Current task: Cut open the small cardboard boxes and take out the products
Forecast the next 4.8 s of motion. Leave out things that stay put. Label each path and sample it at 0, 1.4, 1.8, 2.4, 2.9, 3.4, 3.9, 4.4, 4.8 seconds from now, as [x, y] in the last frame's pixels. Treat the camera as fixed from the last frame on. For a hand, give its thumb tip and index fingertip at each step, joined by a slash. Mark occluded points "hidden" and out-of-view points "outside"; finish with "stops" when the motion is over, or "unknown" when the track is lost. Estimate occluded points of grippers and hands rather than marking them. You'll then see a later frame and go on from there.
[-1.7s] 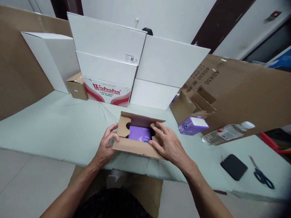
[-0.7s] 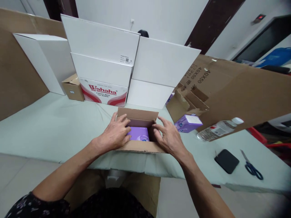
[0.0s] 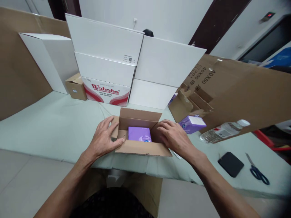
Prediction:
purple tissue pack: [140, 135] hidden [133, 132] [133, 132] [138, 130] [151, 122] [152, 131] [162, 126] [163, 127]
left hand: [122, 137]/[119, 123] [124, 140]/[119, 122] [123, 139]/[119, 122] [122, 139]/[119, 122] [123, 139]/[121, 122] [126, 137]/[123, 123] [141, 142]/[127, 109] [146, 140]/[137, 104] [146, 140]/[139, 104]

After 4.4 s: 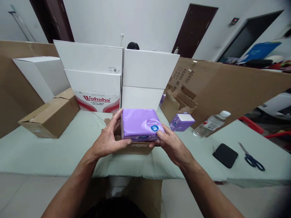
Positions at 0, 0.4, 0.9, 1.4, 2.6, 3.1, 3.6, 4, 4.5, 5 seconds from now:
small brown cardboard box: [133, 139] [133, 139] [133, 139] [133, 139] [177, 134] [212, 146] [206, 140] [201, 134] [182, 116] [178, 109]
purple tissue pack: [141, 125] [142, 126] [122, 125] [104, 122] [97, 130] [107, 135] [115, 138] [123, 141] [130, 144] [141, 147]
purple tissue pack: [182, 122] [182, 122] [182, 122] [182, 122] [182, 122] [182, 122] [182, 122] [173, 119] [166, 107] [163, 102]
left hand: [131, 140]/[122, 108] [132, 141]/[124, 108] [117, 132]/[106, 105] [99, 130]/[88, 108] [94, 138]/[85, 113] unknown
right hand: [155, 130]/[147, 121] [157, 134]/[150, 121] [171, 138]/[168, 131] [151, 152]/[148, 137] [209, 159]/[199, 149] [223, 162]/[222, 165] [210, 152]/[208, 149] [208, 148]/[205, 144] [184, 125]/[182, 118] [166, 137]/[164, 129]

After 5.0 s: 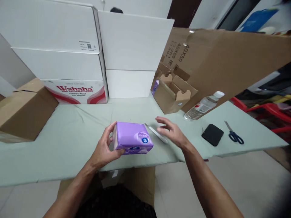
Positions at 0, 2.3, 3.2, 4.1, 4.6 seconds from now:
purple tissue pack: [133, 137] [174, 110] stops
small brown cardboard box: [24, 116] [16, 120] [86, 140] [66, 138] [48, 137]
white utility knife: [157, 134] [154, 132] [151, 131] [101, 123] [101, 125]
left hand: [125, 148]/[116, 122] [16, 131]/outside [87, 136]/[83, 124] [94, 135]/[92, 114] [90, 135]/[92, 115]
right hand: [158, 126]/[155, 117] [156, 136]/[157, 133] [153, 134]/[154, 131] [111, 123]/[114, 123] [112, 123]/[115, 125]

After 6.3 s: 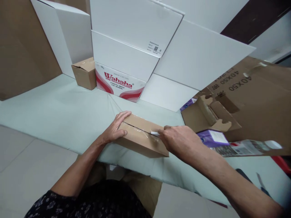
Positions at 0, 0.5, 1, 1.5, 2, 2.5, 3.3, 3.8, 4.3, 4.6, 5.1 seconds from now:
small brown cardboard box: [141, 136] [141, 136] [143, 137] [143, 140] [145, 144] [144, 143] [146, 138] stops
purple tissue pack: hidden hidden hidden [143, 138] [143, 138] [143, 138] [143, 138] [143, 138] [143, 138] [143, 138] [137, 135]
white utility knife: [155, 133] [193, 139] [174, 147] [175, 149] [175, 150] [175, 150] [175, 150] [175, 150] hidden hidden hidden
left hand: [126, 132]/[132, 113] [126, 132]/[131, 114] [122, 133]/[118, 124] [120, 139]/[112, 140] [127, 143]/[130, 144] [129, 145]/[133, 145] [133, 143]/[138, 144] [123, 134]/[122, 123] [123, 136]/[123, 124] [123, 137]/[124, 126] [124, 137]/[124, 127]
right hand: [167, 136]/[164, 140] [197, 146]/[194, 144] [173, 149]/[173, 144] [168, 159]/[166, 158] [168, 166]/[162, 160] [166, 152]/[158, 142] [154, 137]/[151, 128] [179, 144]/[174, 141] [177, 145]/[171, 142] [160, 144]/[155, 141] [146, 136]/[147, 136]

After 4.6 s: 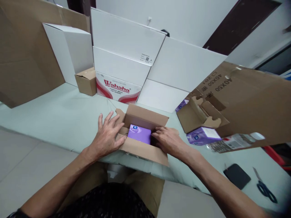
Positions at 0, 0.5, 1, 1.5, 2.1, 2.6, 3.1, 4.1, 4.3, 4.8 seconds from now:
purple tissue pack: [140, 134] [135, 132] [133, 130] [134, 129] [140, 124] [167, 130] [177, 134] [177, 131] [176, 131] [153, 126]
left hand: [123, 135]/[123, 126] [123, 135]/[123, 126] [123, 135]/[124, 126] [124, 135]/[124, 131] [125, 134]/[121, 136] [141, 141]/[135, 112] [157, 143]/[146, 107] [157, 141]/[148, 107] [156, 142]/[145, 106] [143, 136]/[127, 97]
right hand: [157, 141]/[152, 138] [143, 134]/[144, 134] [138, 130]/[144, 130] [136, 133]/[142, 126] [144, 124]/[147, 110] [179, 127]/[170, 122] [189, 145]/[180, 122] [179, 139]/[177, 122] [180, 141]/[178, 122] [188, 158]/[187, 144]

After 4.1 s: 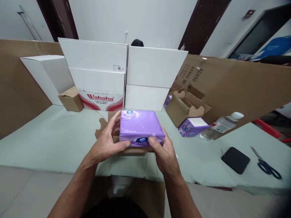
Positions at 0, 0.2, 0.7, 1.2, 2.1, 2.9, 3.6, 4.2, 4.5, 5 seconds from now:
purple tissue pack: [193, 127] [193, 127] [193, 127] [193, 127] [193, 127] [193, 127] [183, 121] [172, 105] [169, 102] [166, 100]
small brown cardboard box: [128, 137] [128, 137] [128, 137] [137, 137] hidden [228, 151] [216, 140] [192, 115] [187, 110] [182, 107]
purple tissue pack: [141, 128] [140, 128] [118, 128] [103, 130] [126, 145] [128, 144] [133, 144] stops
left hand: [131, 141]/[121, 111] [130, 142]/[118, 110] [108, 140]/[97, 106] [99, 144]/[85, 110] [122, 152]/[110, 126] [124, 149]/[113, 126] [130, 147]/[119, 126] [130, 145]/[118, 126] [129, 145]/[117, 127] [129, 148]/[118, 126]
right hand: [149, 135]/[152, 119] [149, 136]/[151, 118] [164, 152]/[162, 138] [150, 151]/[142, 145] unknown

